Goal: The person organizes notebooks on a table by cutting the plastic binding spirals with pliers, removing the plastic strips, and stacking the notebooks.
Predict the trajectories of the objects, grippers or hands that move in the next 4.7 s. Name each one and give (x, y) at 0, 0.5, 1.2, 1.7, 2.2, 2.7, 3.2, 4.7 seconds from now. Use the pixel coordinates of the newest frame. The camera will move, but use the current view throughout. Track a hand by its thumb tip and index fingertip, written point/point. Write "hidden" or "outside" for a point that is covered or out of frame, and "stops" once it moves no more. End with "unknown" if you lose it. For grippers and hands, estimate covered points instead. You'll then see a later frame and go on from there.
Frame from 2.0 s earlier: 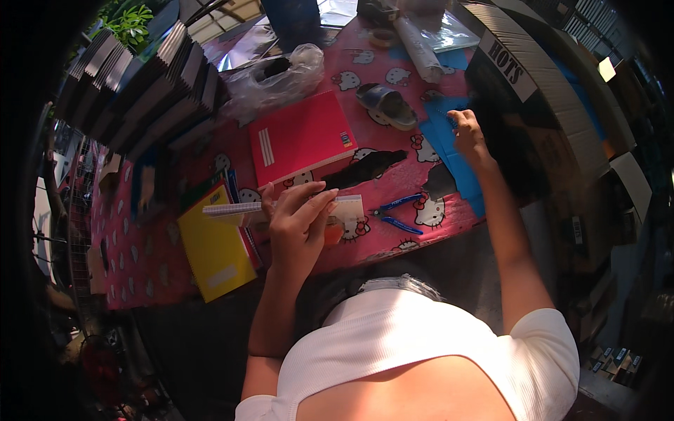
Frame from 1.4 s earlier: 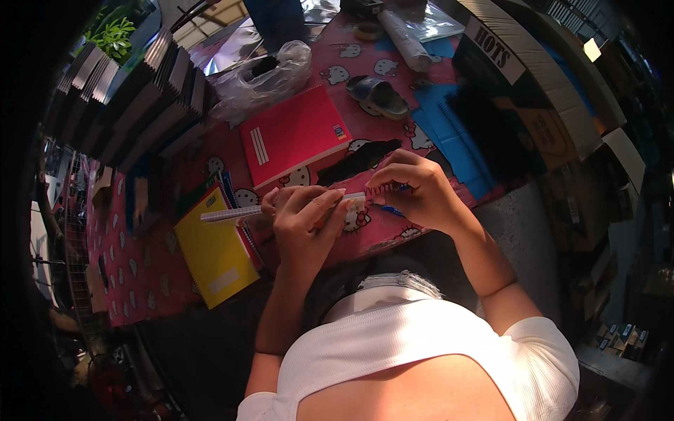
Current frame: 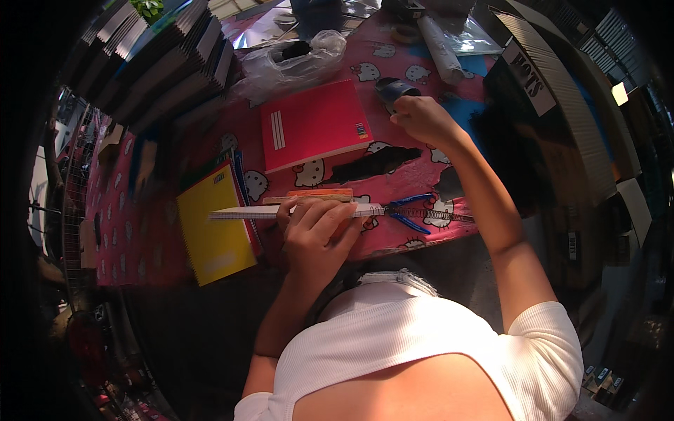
white notebook: (295, 212) (293, 210) (305, 203) (313, 206) (309, 212) (296, 212) (302, 205) (327, 187)
blue and white slide sandal: (398, 95) (385, 175) (395, 142) (348, 159) (338, 143) (303, 132) (278, 154) (410, 116)
blue-handled cutting pliers: (406, 212) (406, 212) (406, 212) (406, 212) (406, 212) (406, 212) (406, 212) (395, 223)
black spiral binding coil: (427, 214) (419, 211) (412, 192) (389, 193) (376, 200) (338, 190) (330, 191) (328, 158)
left hand: (359, 221)/(352, 207) (355, 213)/(342, 199) (339, 200)/(326, 184) (318, 204)/(300, 189) (287, 203)/(265, 191) (256, 206)/(231, 198) (241, 196)/(219, 182) (262, 164)/(253, 156)
right hand: (392, 118)/(397, 117) (389, 192)/(380, 159) (390, 171)/(375, 136) (381, 160)/(358, 134) (339, 182)/(321, 156) (301, 175)/(278, 148) (296, 180)/(272, 158) (392, 238)/(403, 214)

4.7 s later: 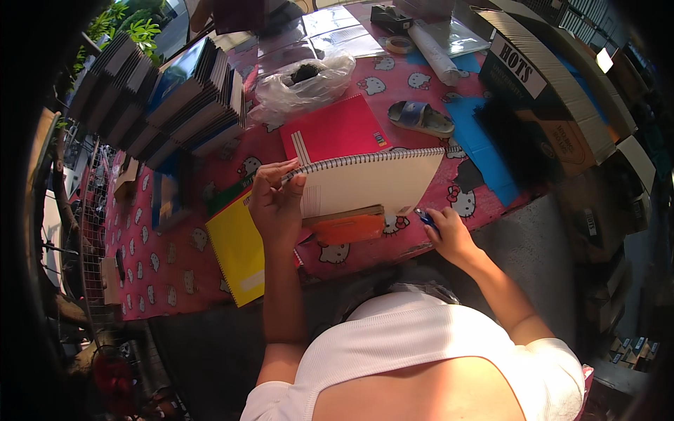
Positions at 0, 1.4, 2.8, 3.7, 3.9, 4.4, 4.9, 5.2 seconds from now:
white notebook: (363, 186) (234, 257) (247, 248) stops
red notebook: (334, 133) (334, 133) (333, 201) (323, 218) (323, 218) (321, 216) (312, 220) (323, 212)
black spiral binding coil: (361, 159) (239, 270) (278, 226) stops
black spiral binding coil: hidden hidden hidden hidden (478, 148) (445, 198) (440, 198) (437, 186)
left hand: (300, 171)/(291, 165) (117, 353)/(125, 326) (294, 220)/(239, 211) (383, 214)/(379, 206) (390, 213)/(383, 204) (392, 210)/(388, 202) (396, 210)/(388, 202) (395, 200)/(388, 186)
right hand: (424, 235)/(430, 210) (427, 210)/(429, 195) (385, 213)/(378, 197) (484, 138)/(485, 132) (466, 144)/(458, 135) (413, 190)/(411, 185) (414, 211)/(411, 200) (417, 187)/(411, 178)

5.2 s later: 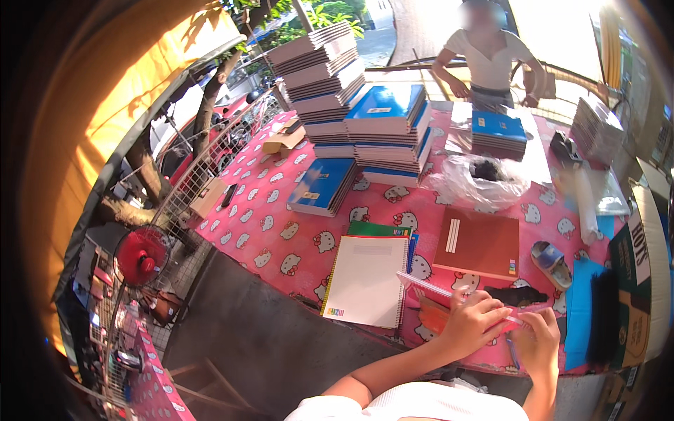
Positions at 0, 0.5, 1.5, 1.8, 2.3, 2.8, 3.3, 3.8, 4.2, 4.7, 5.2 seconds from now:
red notebook: (453, 300) (451, 303) (451, 306) (460, 304) (465, 305) (467, 306) (466, 303) (464, 300) (460, 304) (485, 303) (498, 308)
blue and white slide sandal: (551, 265) (551, 265) (558, 313) (513, 298) (520, 275) (506, 274) (453, 264) (448, 248) (547, 263) stops
blue-handled cutting pliers: (512, 349) (512, 349) (512, 349) (512, 349) (512, 349) (512, 349) (512, 349) (512, 349) (512, 349) (487, 343) (477, 334)
black spiral binding coil: (537, 329) (538, 332) (530, 338) (534, 335) (523, 320) (516, 320) (488, 299) (475, 289) (473, 297) (498, 289) (513, 290)
left hand: (505, 323)/(508, 311) (503, 326)/(505, 317) (489, 330)/(489, 316) (494, 328)/(491, 313) (464, 305)/(455, 289) (455, 299)/(446, 281) (434, 288)/(422, 265) (405, 274)/(401, 254) (400, 271)/(402, 263) (464, 288)/(459, 277) (478, 297)/(478, 290)
right hand: (525, 322)/(526, 314) (516, 329)/(524, 320) (545, 314)/(548, 286) (517, 310)/(515, 281) (515, 298)/(510, 268) (496, 302)/(491, 271) (464, 280)/(458, 255) (458, 261)/(459, 240) (521, 314)/(543, 288) (481, 354)/(500, 324) (499, 333)/(474, 338)

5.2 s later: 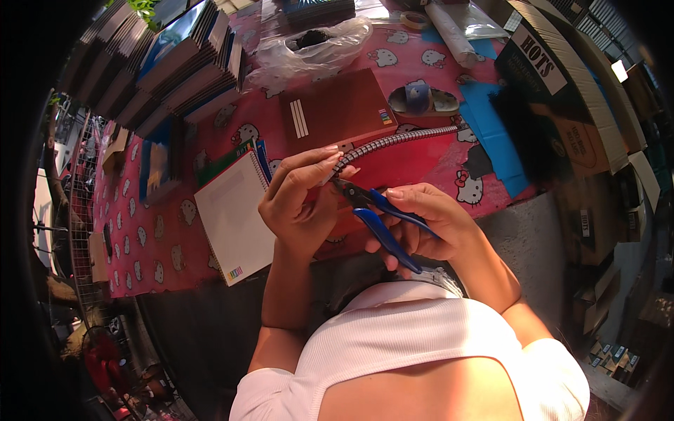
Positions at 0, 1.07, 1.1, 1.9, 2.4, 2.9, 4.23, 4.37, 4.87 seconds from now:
red notebook: (384, 168) (230, 222) stops
brown notebook: (338, 112) (332, 116) (330, 118) (349, 184) (331, 173) (332, 181) (338, 173) (340, 177) (341, 183)
blue-handled cutting pliers: (377, 213) (435, 190) stops
black spiral binding coil: (392, 139) (268, 198) stops
black spiral binding coil: hidden hidden hidden hidden hidden hidden (461, 164) (461, 164) (460, 178)
left hand: (346, 169)/(336, 160) (352, 205)/(327, 183) (351, 206)/(330, 184) (259, 191)/(254, 181) (279, 202)/(269, 195) (301, 182)/(227, 180) (401, 171)/(397, 159) (403, 178)/(399, 164) (405, 182)/(396, 169)
right hand: (401, 201)/(370, 224) (373, 109)/(388, 106) (374, 109)/(387, 106) (396, 163)/(414, 152) (389, 182)/(383, 160) (388, 200)/(394, 179) (449, 169)/(440, 149) (448, 166)/(439, 147) (439, 179)/(426, 168)

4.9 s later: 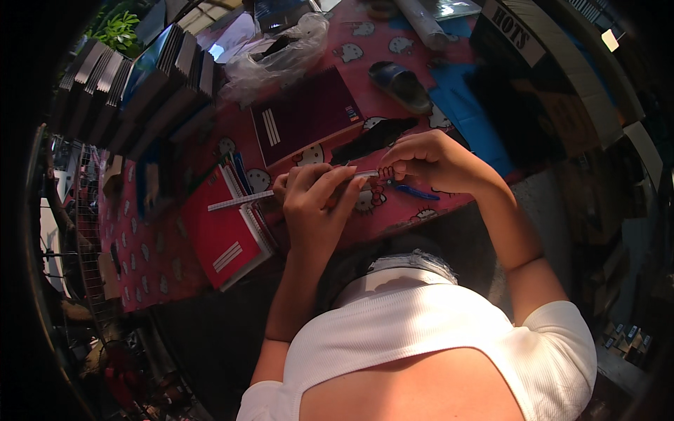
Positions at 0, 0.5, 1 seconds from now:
right hand: (397, 175)/(382, 165) (379, 180)/(370, 157) (386, 98)/(406, 91)

